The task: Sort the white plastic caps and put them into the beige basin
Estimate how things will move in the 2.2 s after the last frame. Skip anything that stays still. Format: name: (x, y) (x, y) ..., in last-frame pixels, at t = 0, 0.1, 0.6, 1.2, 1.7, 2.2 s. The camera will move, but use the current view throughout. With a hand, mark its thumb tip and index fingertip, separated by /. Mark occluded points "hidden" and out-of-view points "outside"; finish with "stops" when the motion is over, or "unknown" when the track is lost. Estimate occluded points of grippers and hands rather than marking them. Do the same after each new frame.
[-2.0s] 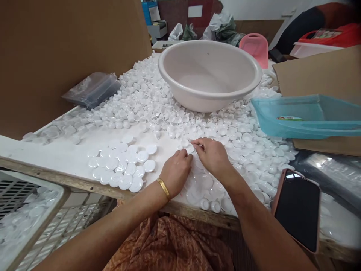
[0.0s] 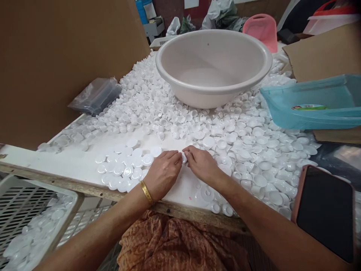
bunch of flat white plastic caps: (124, 166) (124, 166) (124, 166) (124, 166) (124, 166) (143, 166)
small white plastic cap: (184, 157) (182, 156) (182, 157) (183, 158) (183, 166) hidden
left hand: (180, 164)/(183, 162) (179, 164)/(181, 162) (179, 167)/(185, 161) (178, 170)/(184, 159) (183, 179)/(184, 167) (119, 160)/(120, 147)
right hand: (186, 153)/(182, 152) (184, 152)/(183, 156) (184, 155)/(182, 157) (189, 156)/(183, 152) (184, 164)/(177, 162) (171, 174)/(165, 159)

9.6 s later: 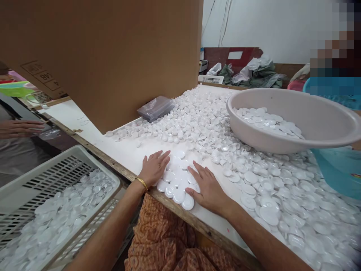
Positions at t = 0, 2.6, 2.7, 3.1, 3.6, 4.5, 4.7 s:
translucent blue plastic scoop: (341, 170) hidden (341, 208) (290, 177) (261, 161) (258, 174) (258, 174)
bunch of flat white plastic caps: (177, 178) (183, 179) stops
left hand: (168, 158)/(170, 152) (178, 167)/(179, 156) stops

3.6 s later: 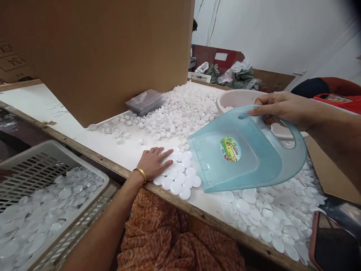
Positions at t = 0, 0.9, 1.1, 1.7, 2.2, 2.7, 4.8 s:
translucent blue plastic scoop: (247, 151) (244, 162) (244, 162) (234, 165) (236, 167) (235, 166) (195, 160)
bunch of flat white plastic caps: (178, 173) (177, 173) (177, 172) (189, 177) (194, 175) (197, 174) (158, 172)
left hand: (172, 161)/(172, 150) (172, 161)/(172, 150) (172, 162)/(173, 150) (195, 164)/(195, 152) (179, 144)/(179, 137) (183, 166)/(183, 158) (148, 165)/(135, 147)
right hand: (245, 114)/(259, 114) (238, 125)/(249, 125) (242, 126)/(253, 125) (237, 135)/(247, 134) (241, 137)/(248, 139) (240, 137)/(248, 138) (199, 127)/(202, 128)

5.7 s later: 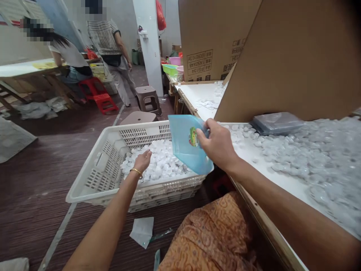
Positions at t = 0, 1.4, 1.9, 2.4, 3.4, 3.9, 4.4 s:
left hand: (151, 152)/(151, 150) (273, 164)/(272, 154) (235, 124)/(229, 120) (267, 137)/(259, 134) outside outside outside

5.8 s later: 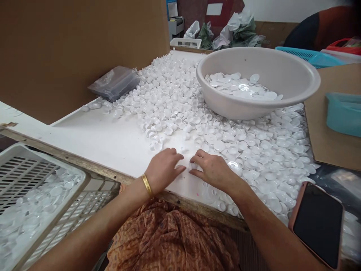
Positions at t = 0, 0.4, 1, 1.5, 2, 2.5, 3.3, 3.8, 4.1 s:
left hand: (184, 164)/(182, 160) (176, 174)/(182, 173) (181, 177)/(180, 181) (186, 184)/(190, 179) (164, 148)/(164, 151) (164, 148)/(167, 150) (173, 143)/(172, 147) (169, 141)/(176, 140) (173, 142)/(178, 142)
right hand: (191, 171)/(191, 164) (192, 174)/(191, 166) (191, 178)/(191, 169) (193, 174)/(191, 168) (194, 162)/(194, 159) (194, 162)/(193, 160) (194, 161)/(192, 158) (197, 159)/(191, 155) (196, 159)/(193, 158)

